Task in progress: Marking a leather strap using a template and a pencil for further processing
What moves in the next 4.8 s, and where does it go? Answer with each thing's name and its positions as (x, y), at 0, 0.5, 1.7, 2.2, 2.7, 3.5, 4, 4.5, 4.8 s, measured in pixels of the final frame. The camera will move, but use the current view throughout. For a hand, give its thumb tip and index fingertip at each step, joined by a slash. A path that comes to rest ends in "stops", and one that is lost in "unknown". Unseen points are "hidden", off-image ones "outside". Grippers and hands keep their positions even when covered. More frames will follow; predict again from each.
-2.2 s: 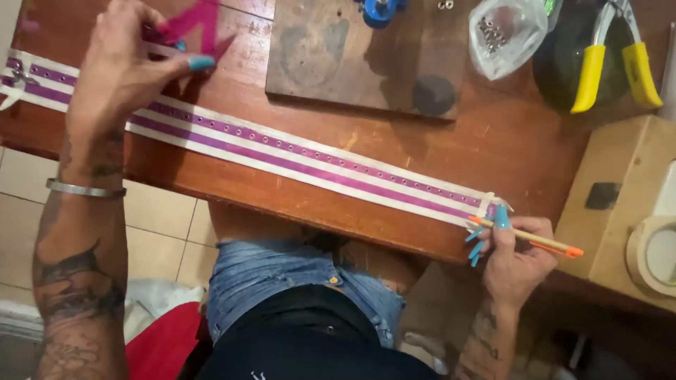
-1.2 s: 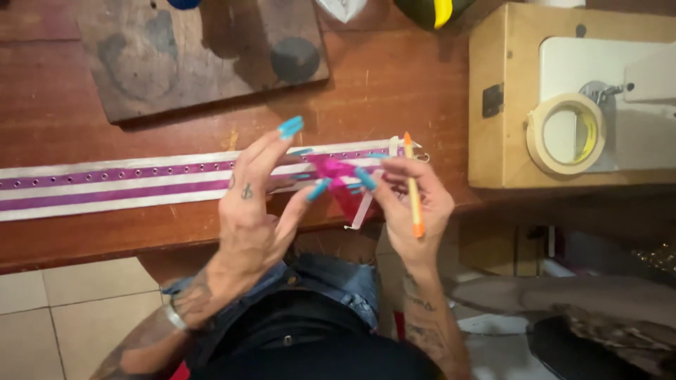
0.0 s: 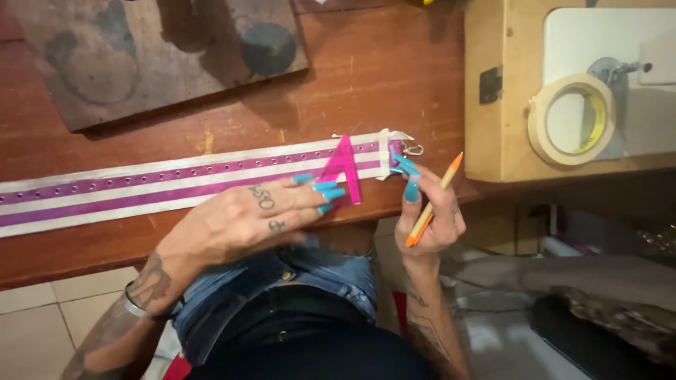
pink triangular ruler: (340, 172) (354, 183) (354, 194) (352, 195) (351, 196) (350, 197) stops
tan pen with orange ends: (434, 201) (402, 191) (454, 197) (438, 166) (426, 157) (412, 162) (410, 162) (410, 163) (421, 160)
left hand: (307, 231)/(319, 214) (347, 195)/(355, 160) (356, 218)/(353, 178) (354, 218)/(351, 178) (354, 219)/(349, 183) (350, 219)/(348, 184) stops
right hand: (413, 188)/(414, 176) (380, 185)/(381, 169) (471, 210)/(461, 156) (425, 156)/(416, 145) (399, 148)/(402, 144) (389, 153)/(388, 160) (384, 153)/(387, 162) (382, 154)/(385, 163) (394, 150)/(395, 160)

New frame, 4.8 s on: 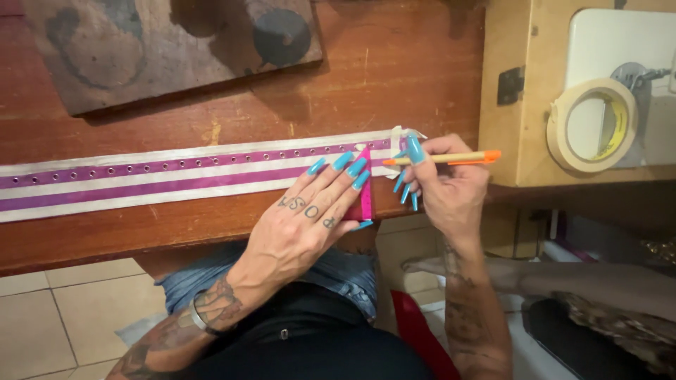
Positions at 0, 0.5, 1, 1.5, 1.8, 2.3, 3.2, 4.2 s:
pink triangular ruler: (361, 195) (351, 196) stops
tan pen with orange ends: (441, 159) (442, 159) (440, 159) (439, 161) (417, 166) (419, 163) (412, 165) (412, 165)
left hand: (360, 217)/(361, 180) (351, 220)/(353, 179) (352, 220)/(353, 180) (351, 220)/(352, 181) (346, 219)/(348, 184) stops
right hand: (414, 147)/(414, 158) (416, 147)/(415, 158) (414, 148)/(412, 156) (414, 150)/(412, 158) (393, 155)/(394, 160) (395, 151)/(395, 159) (383, 153)/(386, 160) (384, 154)/(386, 160)

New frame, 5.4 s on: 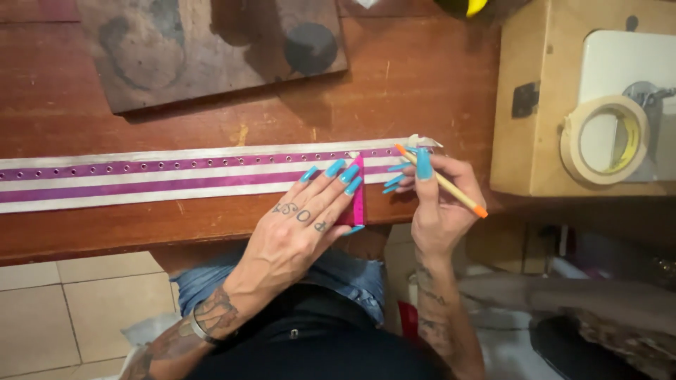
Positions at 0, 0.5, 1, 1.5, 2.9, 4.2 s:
pink triangular ruler: (354, 201) (353, 202) (350, 202) (350, 203) (349, 202) (334, 203)
tan pen with orange ends: (441, 180) (434, 184) (422, 184) (411, 188) (410, 186) (423, 184)
left hand: (350, 224)/(354, 187) (350, 226)/(355, 187) (345, 224)/(352, 188) (345, 225)/(352, 189) (344, 224)/(352, 187) (330, 226)/(337, 187)
right hand: (425, 167)/(426, 161) (416, 169)/(417, 170) (399, 169)/(402, 172) (385, 174)/(390, 176) (386, 172)/(389, 177) (404, 169)/(408, 172)

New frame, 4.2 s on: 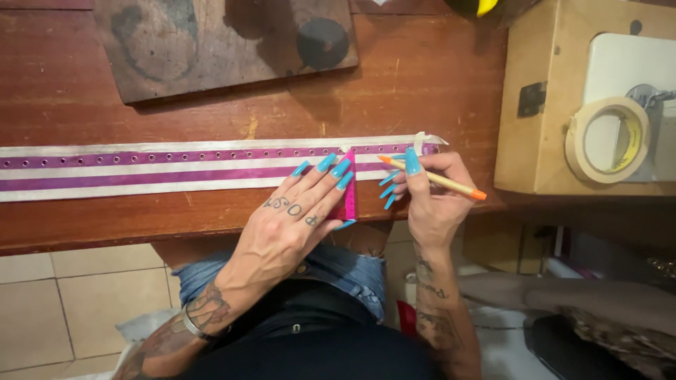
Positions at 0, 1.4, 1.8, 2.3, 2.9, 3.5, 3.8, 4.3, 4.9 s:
pink triangular ruler: (345, 195) (342, 197) (343, 198) (342, 196) (342, 196) (330, 197) stops
tan pen with orange ends: (432, 177) (402, 181) (402, 181) (403, 180) (403, 179) (428, 178) (426, 180) (419, 182) (410, 184)
left hand: (340, 218)/(348, 179) (334, 218)/(344, 182) (335, 219)/(343, 182) (332, 218)/(341, 184) (335, 217)/(342, 181) (323, 219)/(329, 184) stops
right hand: (414, 162)/(417, 165) (380, 168)/(380, 172) (379, 168)/(380, 173) (376, 166)/(381, 173) (379, 166)/(382, 171) (412, 162)/(416, 167) (407, 163)/(410, 169) (402, 165)/(402, 171) (388, 166)/(390, 174)

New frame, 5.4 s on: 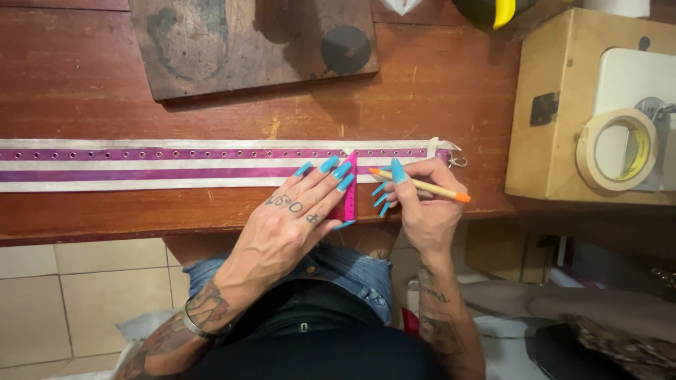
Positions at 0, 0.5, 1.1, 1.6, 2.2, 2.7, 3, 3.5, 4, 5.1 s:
pink triangular ruler: (346, 197) (346, 199) (345, 198) (344, 198) (345, 198) (341, 200) (331, 200) stops
tan pen with orange ends: (419, 185) (408, 185) (405, 183) (404, 183) (404, 183) (423, 169) (418, 173) (414, 175) (400, 181) (394, 191)
left hand: (338, 221)/(346, 187) (336, 221)/(346, 186) (337, 220)/(345, 187) (336, 220)/(344, 186) (341, 220)/(348, 183) (336, 223)/(341, 187) (325, 223)/(331, 187) (321, 223)/(329, 188) stops
right hand: (398, 169)/(399, 175) (383, 172)/(385, 175) (382, 170)/(383, 175) (377, 170)/(381, 175) (379, 169)/(382, 175) (406, 155)/(406, 149) (405, 158)/(398, 150) (399, 162)/(394, 156) (382, 171)/(379, 161) (373, 175)/(374, 175)

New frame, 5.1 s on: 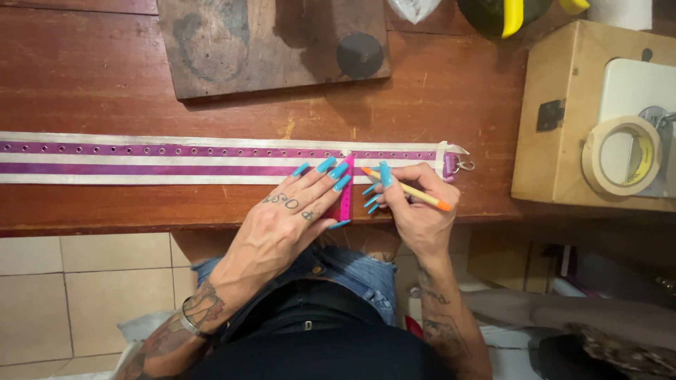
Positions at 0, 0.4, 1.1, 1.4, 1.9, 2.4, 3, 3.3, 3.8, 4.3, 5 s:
pink triangular ruler: (342, 197) (341, 197) (341, 196) (341, 196) (341, 196) (341, 197) (342, 197) (328, 194) stops
tan pen with orange ends: (407, 189) (415, 183) (399, 184) (400, 183) (401, 183) (400, 183) (440, 177) (432, 181) (427, 182) (426, 183) (409, 168)
left hand: (332, 218)/(343, 186) (331, 219)/(341, 185) (331, 219)/(340, 185) (332, 218)/(341, 185) (332, 218)/(340, 186) (333, 218)/(341, 185) (333, 219)/(342, 185) (320, 215)/(329, 180) stops
right hand: (387, 174)/(387, 174) (396, 168)/(396, 170) (378, 169)/(380, 174) (378, 169)/(380, 174) (378, 169)/(381, 174) (378, 170)/(381, 175) (422, 157)/(423, 172) (415, 162)/(415, 174) (411, 165)/(410, 173) (409, 168)/(407, 174) (386, 154)/(387, 156)

